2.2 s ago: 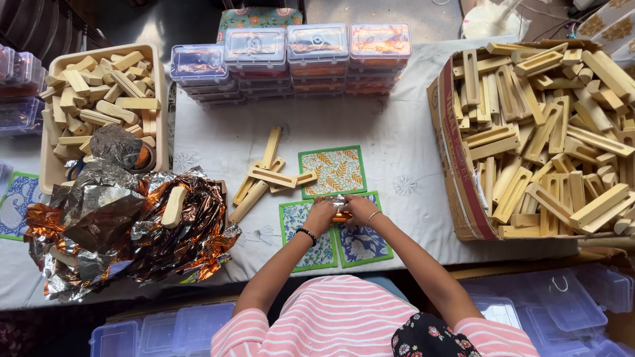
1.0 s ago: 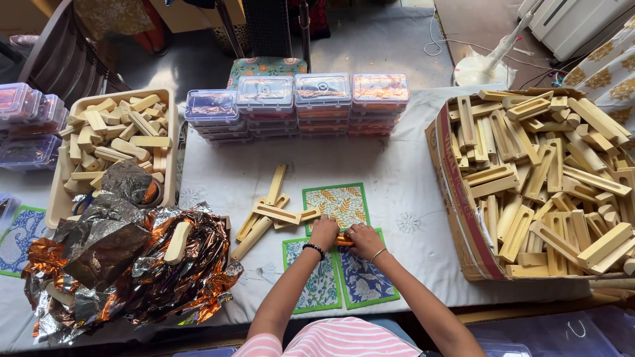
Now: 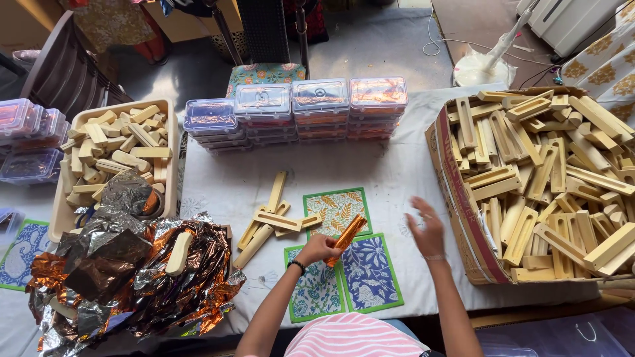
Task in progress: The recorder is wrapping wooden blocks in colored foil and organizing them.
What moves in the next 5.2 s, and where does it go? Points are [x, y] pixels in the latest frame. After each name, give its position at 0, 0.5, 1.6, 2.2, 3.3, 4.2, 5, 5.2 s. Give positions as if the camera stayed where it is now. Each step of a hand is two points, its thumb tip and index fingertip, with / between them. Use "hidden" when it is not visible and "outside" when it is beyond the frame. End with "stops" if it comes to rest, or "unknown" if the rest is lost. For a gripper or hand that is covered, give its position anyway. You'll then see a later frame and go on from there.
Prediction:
orange foil-wrapped block: [344, 240] [335, 248] [314, 238] [327, 243] [341, 259] [302, 279] [343, 259] [352, 265]
clear plastic box with hinged lid: hidden hidden [367, 236] [359, 237] [352, 233] [350, 260] [344, 259] [350, 262]
left hand: [340, 254]/[341, 246] [332, 261]/[334, 258] [315, 247]/[320, 246] [330, 254]/[335, 250] [342, 268]/[348, 266] [303, 290]/[314, 282] [336, 275]/[336, 266] [336, 277]/[334, 267]
right hand: [406, 215]/[412, 200] [516, 323]/[553, 345] [381, 267]/[388, 258] [382, 235]/[386, 236] [364, 223]/[369, 222] [390, 253]/[384, 244] [363, 228]/[359, 216] [355, 250]/[351, 242]

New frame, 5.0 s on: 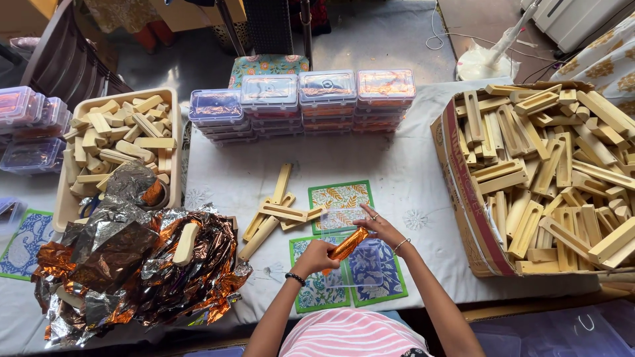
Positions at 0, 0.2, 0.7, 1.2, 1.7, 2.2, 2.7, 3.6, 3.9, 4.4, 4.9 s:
orange foil-wrapped block: [345, 248] [354, 254] [356, 241] [354, 248] [353, 251] [353, 252] [353, 252] [398, 206] [408, 190] stops
clear plastic box with hinged lid: [346, 248] [353, 251] [352, 251] [350, 241] [350, 241] [349, 238] [350, 238] [398, 198] [408, 183] stops
silver and copper foil sheet: hidden hidden hidden hidden hidden hidden hidden [118, 230] [118, 230] [115, 229] [222, 237]
left hand: [338, 263]/[338, 255] [338, 266]/[337, 257] [341, 248]/[342, 245] [340, 251]/[342, 241] [340, 256]/[344, 246] [338, 259]/[343, 246] [345, 264]/[345, 248] [288, 238]/[281, 227] [213, 222]/[193, 210] [150, 251]/[143, 254] [278, 234]/[271, 233]
right hand: [366, 217]/[361, 206] [358, 239]/[353, 232] [368, 245]/[363, 235] [366, 250]/[364, 244] [366, 254]/[363, 249] [366, 257]/[363, 247] [366, 255]/[363, 248] [422, 212]/[424, 207] [425, 202]/[434, 198] [418, 212]/[434, 198] [370, 225]/[369, 215]

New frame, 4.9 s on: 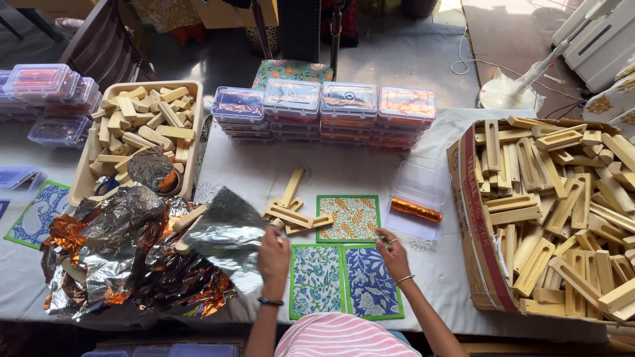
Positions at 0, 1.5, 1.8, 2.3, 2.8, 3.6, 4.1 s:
silver and copper foil sheet: [230, 236] [354, 248] [354, 252] [342, 254] [258, 274] stops
slotted wooden block: [290, 216] [323, 218] [327, 225] [343, 244] [351, 240] stops
slotted wooden block: [314, 223] [312, 232] [318, 240] [325, 260] [273, 244] stops
slotted wooden block: [270, 214] [270, 214] [270, 214] [270, 214] [258, 222] [310, 225] [327, 240]
left hand: [284, 239]/[278, 237] [325, 230]/[314, 226] [327, 224]/[331, 226] [336, 249]/[334, 236] [281, 217]/[279, 210] [315, 229]/[316, 233] [330, 245]/[333, 239]
right hand: [377, 240]/[377, 229] [367, 255]/[380, 235] [366, 258]/[380, 238] [349, 249]/[349, 247] [345, 252]/[352, 251] [345, 244]/[353, 240] [347, 234]/[343, 232]

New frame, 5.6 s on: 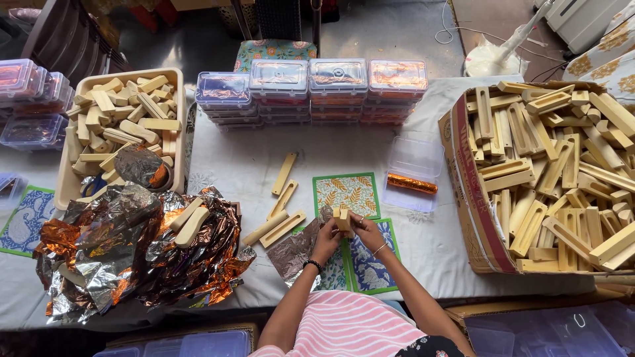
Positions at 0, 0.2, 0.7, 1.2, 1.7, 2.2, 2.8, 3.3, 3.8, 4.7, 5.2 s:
silver and copper foil sheet: [298, 252] [298, 252] [298, 252] [294, 253] [323, 219] [337, 212] [332, 216] [338, 219] stops
slotted wooden block: [345, 221] [340, 226] [354, 227] [366, 226] [371, 221] [349, 218] [340, 233] [337, 239] [334, 232] stops
slotted wooden block: [337, 220] [332, 225] [348, 227] [361, 224] [368, 217] [349, 214] [338, 230] [336, 235] [333, 228] stops
left hand: [344, 231]/[343, 218] [344, 237]/[347, 228] [347, 235]/[351, 220] [341, 241]/[315, 222] [345, 244]/[347, 238] [346, 245]/[355, 236] [321, 261]/[325, 255] [320, 260]/[323, 257] [335, 265]/[337, 261] [349, 268]/[354, 260] [350, 268]/[356, 259]
right hand: [351, 226]/[347, 209] [343, 236]/[338, 213] [351, 236]/[353, 218] [362, 232]/[362, 220] [368, 227]/[370, 219] [351, 225]/[349, 210] [337, 236]/[336, 234] [338, 246]/[334, 235] [335, 237]/[332, 230] [339, 237]/[335, 226] [340, 237]/[334, 226]

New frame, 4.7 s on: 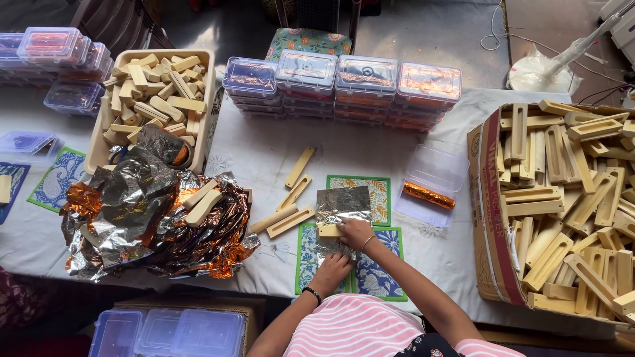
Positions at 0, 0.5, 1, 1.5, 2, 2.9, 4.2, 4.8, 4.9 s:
slotted wooden block: [337, 232] [338, 233] [340, 235] [350, 233] [351, 230] hidden hidden hidden hidden
slotted wooden block: [336, 228] [337, 229] [339, 231] [349, 229] [350, 226] hidden hidden hidden hidden
left hand: [346, 270]/[353, 263] [347, 270]/[354, 263] [349, 268]/[353, 264] [325, 250]/[334, 229] [325, 238]/[331, 225] [323, 228]/[322, 227] [325, 240]/[326, 225] [323, 239]/[321, 224] [324, 238]/[319, 223]
right hand: [341, 238]/[339, 226] [343, 238]/[338, 226] [355, 270]/[345, 246] [373, 253]/[373, 249] [375, 254]/[376, 251] [365, 216]/[365, 214] [364, 237]/[351, 220] [367, 234]/[364, 213] [367, 234]/[365, 220]

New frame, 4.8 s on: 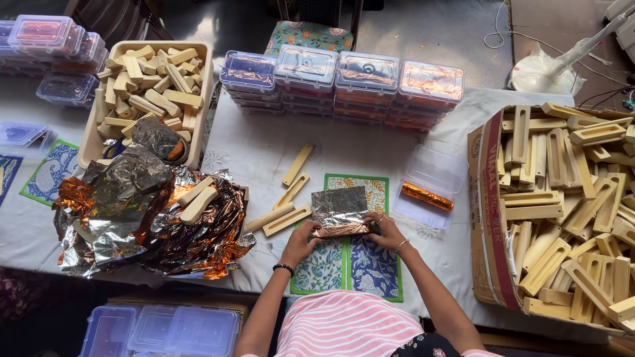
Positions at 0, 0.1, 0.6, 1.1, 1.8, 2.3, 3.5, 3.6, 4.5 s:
left hand: [321, 241]/[320, 226] [322, 240]/[317, 225] [321, 234]/[316, 225] [326, 243]/[315, 224] [322, 244]/[318, 231] [323, 233]/[310, 225] [319, 214]/[321, 204] [317, 212]/[321, 202] [288, 224]/[276, 197]
right hand: [366, 236]/[363, 215] [365, 236]/[364, 222] [364, 226]/[362, 214] [366, 236]/[361, 211] [370, 237]/[366, 222] [365, 226]/[366, 211] [363, 208]/[362, 201] [363, 205]/[362, 198] [365, 248]/[363, 231]

